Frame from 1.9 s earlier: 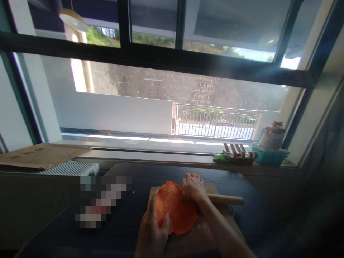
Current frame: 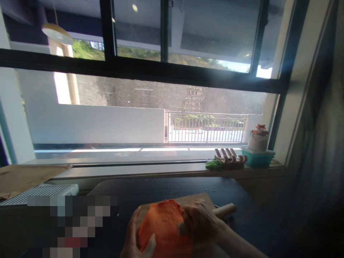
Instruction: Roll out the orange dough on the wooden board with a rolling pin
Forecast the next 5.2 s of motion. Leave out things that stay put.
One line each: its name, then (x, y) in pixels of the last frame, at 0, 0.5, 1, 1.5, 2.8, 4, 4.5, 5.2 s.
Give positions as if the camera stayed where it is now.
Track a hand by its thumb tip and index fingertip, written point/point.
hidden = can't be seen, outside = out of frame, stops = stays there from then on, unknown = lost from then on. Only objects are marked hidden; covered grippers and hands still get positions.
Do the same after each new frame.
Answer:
wooden rolling pin: (207, 218) (198, 204) (198, 208) (170, 219) (170, 232) (170, 218) (169, 211) (169, 211)
left hand: (150, 230)/(138, 207) (148, 228)/(140, 210) (135, 219)/(137, 205) (153, 214)/(155, 200) (157, 238)/(157, 218) (159, 214)/(157, 202) (158, 201)/(156, 195) (157, 208)/(155, 199)
right hand: (184, 208)/(186, 218) (177, 195)/(177, 187) (192, 193)/(190, 197) (177, 198)/(175, 200) (179, 224)/(177, 213) (175, 208)/(174, 201) (170, 192)/(170, 192) (168, 197)/(168, 196)

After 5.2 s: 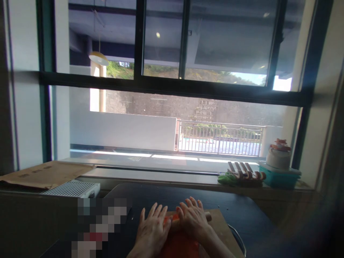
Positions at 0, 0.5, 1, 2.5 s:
wooden rolling pin: (180, 223) (184, 237) (177, 219) (180, 217)
left hand: (169, 218)/(167, 208) (169, 254)/(173, 230) (166, 212)/(164, 205) (171, 206)/(170, 203)
right hand: (179, 207)/(179, 207) (184, 238)/(183, 223) (176, 202)/(176, 203) (178, 203)/(180, 200)

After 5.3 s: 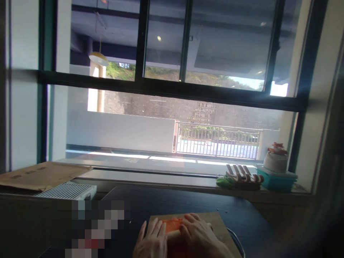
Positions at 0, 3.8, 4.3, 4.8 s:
wooden rolling pin: (176, 236) outside (172, 254) outside
left hand: (162, 230)/(165, 219) outside/(163, 248) (163, 233)/(162, 221) (161, 257)/(165, 238)
right hand: (181, 228)/(177, 227) outside/(172, 255) (179, 227)/(179, 217) (179, 250)/(179, 233)

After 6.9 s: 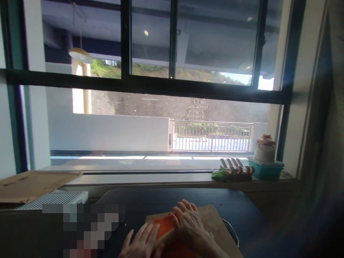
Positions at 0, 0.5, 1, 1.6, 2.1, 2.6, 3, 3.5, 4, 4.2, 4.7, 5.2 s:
wooden rolling pin: (168, 239) (161, 225) (166, 237) (166, 228) (167, 215) (165, 232) (167, 215) (166, 231) (170, 220) (165, 236) (168, 221) (164, 235)
left hand: (155, 241)/(157, 227) (153, 213)/(152, 209) unknown
right hand: (173, 215)/(172, 211) (167, 196)/(168, 193) (177, 227)/(177, 215) (173, 218)/(173, 210) (173, 196)/(174, 198) (171, 240)/(171, 220) (173, 201)/(174, 198) (175, 241)/(176, 220) (176, 221)/(178, 209) outside/(173, 231) (174, 219)/(176, 209) (172, 221)/(173, 213)

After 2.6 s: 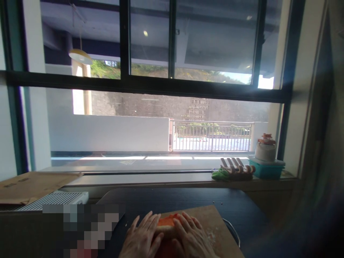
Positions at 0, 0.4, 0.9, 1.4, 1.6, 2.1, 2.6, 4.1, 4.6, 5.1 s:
wooden rolling pin: (166, 231) (167, 214) (166, 231) (171, 219) (165, 235) (168, 220) (165, 235) (164, 257) (165, 235) (167, 244)
left hand: (161, 231)/(161, 216) (163, 205)/(165, 203) (163, 236)/(162, 216) (167, 209)/(166, 202) (157, 246)/(159, 225) (162, 214)/(162, 205) (154, 221)/(158, 226) unknown
right hand: (171, 240)/(172, 219) (173, 200)/(174, 198) (175, 240)/(176, 220) (177, 220)/(178, 208) outside/(173, 230) (175, 218)/(176, 208) (172, 220)/(173, 213) (170, 238)/(172, 221) (171, 202)/(171, 202) (172, 219)/(172, 211)

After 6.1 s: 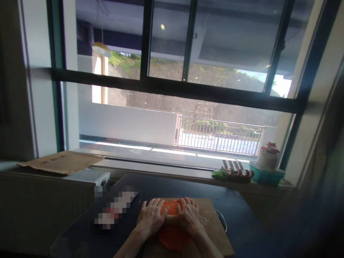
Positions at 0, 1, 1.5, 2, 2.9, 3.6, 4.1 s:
wooden rolling pin: (170, 219) (167, 231) (166, 223) (169, 208) (165, 217) (165, 216) (167, 211)
right hand: (179, 205)/(179, 203) (177, 215)/(177, 207) (178, 210)/(178, 202) (179, 191)/(180, 188) (178, 213)/(178, 204) (178, 214)/(178, 205) (179, 206)/(180, 197)

